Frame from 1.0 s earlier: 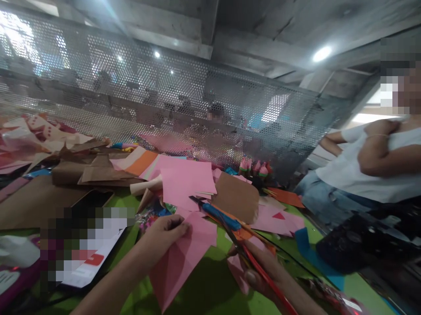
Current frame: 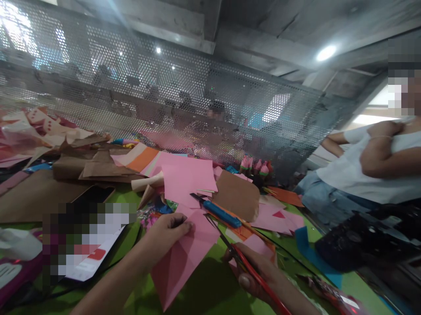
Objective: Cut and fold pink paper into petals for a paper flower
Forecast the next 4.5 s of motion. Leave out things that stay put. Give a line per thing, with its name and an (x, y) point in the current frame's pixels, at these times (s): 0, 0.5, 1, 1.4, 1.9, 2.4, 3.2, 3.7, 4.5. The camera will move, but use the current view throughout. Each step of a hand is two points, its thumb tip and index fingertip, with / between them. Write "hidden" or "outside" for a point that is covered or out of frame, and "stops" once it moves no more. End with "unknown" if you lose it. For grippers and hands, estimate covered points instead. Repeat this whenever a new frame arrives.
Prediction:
right hand: (237, 276)/(227, 264) (234, 277)/(226, 264) (233, 278)/(226, 263) (232, 275)/(227, 264) (232, 274)/(227, 264) (231, 276)/(228, 263) (238, 278)/(228, 254) (234, 283)/(232, 270) (229, 283)/(227, 266)

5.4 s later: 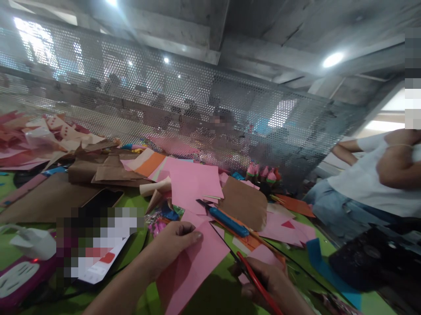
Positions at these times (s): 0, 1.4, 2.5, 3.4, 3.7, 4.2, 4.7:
red and yellow handled scissors: (246, 265) (250, 272) (248, 272) (247, 272) (247, 272) (258, 255) (264, 252)
creased pink paper sheet: (193, 265) (199, 273) (202, 277) (202, 277) (201, 277) (199, 264) (200, 257)
left hand: (206, 233)/(199, 245) (210, 245)/(207, 252) (213, 249)/(211, 255) (214, 250)/(210, 258) (213, 248)/(211, 256) (209, 233)/(204, 243) (204, 229)/(203, 226)
right hand: (237, 288)/(233, 277) (241, 300)/(236, 279) (236, 293)/(237, 285) (236, 292)/(234, 282) (238, 293)/(233, 280) (250, 265)/(242, 259) (252, 257)/(251, 237)

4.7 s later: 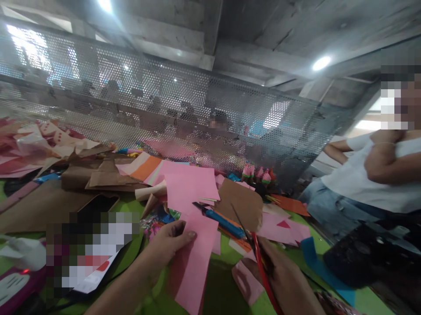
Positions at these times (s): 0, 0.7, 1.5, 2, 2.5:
red and yellow handled scissors: (257, 252) (260, 259) (264, 272) stops
creased pink paper sheet: (195, 260) (210, 243) (211, 244) (196, 311) outside
left hand: (199, 231)/(199, 229) (202, 236)/(198, 226) (196, 238)/(194, 232) (162, 308)/(169, 266) outside/(166, 289)
right hand: (248, 258)/(246, 238) (235, 261)/(234, 251) (246, 263)/(238, 269) (251, 301)/(238, 302) outside

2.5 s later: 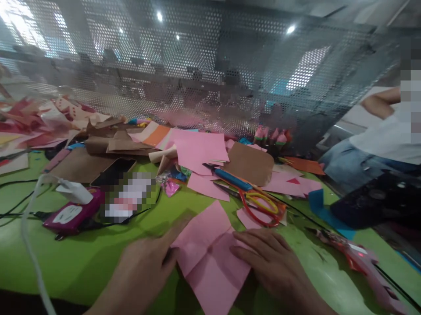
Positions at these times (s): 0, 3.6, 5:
creased pink paper sheet: (212, 255) (212, 232) (200, 231)
right hand: (252, 252)/(232, 247) (264, 256)/(244, 244) (247, 243)/(226, 240)

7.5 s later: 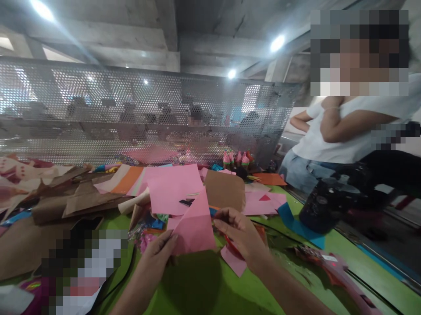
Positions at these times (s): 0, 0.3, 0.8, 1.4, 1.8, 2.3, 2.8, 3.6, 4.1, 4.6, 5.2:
creased pink paper sheet: (195, 229) (198, 229) (202, 236) (206, 235) (209, 234) (210, 233) (211, 232) (215, 229) (216, 230) (220, 233) (207, 246)
left hand: (182, 233)/(182, 244) (182, 234)/(184, 244) (183, 236)/(187, 242) (182, 240)/(188, 244) (187, 246)/(195, 227) (195, 245)/(195, 222) (197, 245)/(195, 228) (203, 258)/(199, 228) (191, 249)/(195, 230) (193, 253)/(197, 233) (188, 239)/(193, 236)
right hand: (214, 218)/(216, 218) (207, 228)/(210, 231) (199, 242)/(198, 247) (197, 236)/(196, 245) (198, 234)/(197, 233) (198, 235)/(196, 230) (195, 240)/(196, 236) (201, 231)/(201, 235) (201, 234)/(200, 243) unknown

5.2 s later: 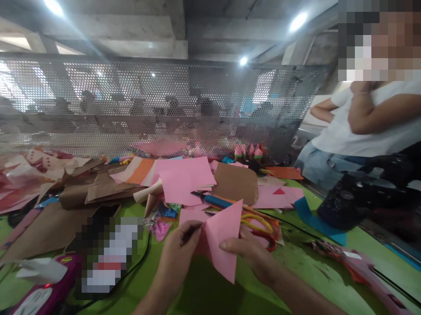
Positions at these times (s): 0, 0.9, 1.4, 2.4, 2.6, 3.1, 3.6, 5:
creased pink paper sheet: (222, 236) (219, 235) (222, 229) (231, 220) (227, 221) (214, 225) (212, 249) (202, 232)
left hand: (202, 228)/(208, 226) (196, 232)/(199, 239) (206, 235)/(210, 224) (212, 253)/(218, 222) (209, 238)/(212, 219) (193, 223)/(198, 229) (198, 229)/(205, 226) (193, 228)/(195, 226)
right hand: (222, 244)/(212, 227) (206, 237)/(201, 230) (207, 227)/(207, 230) (222, 214)/(221, 224) (222, 215)/(221, 228) (212, 261)/(208, 250) (203, 221)/(203, 222) (211, 217)/(204, 215)

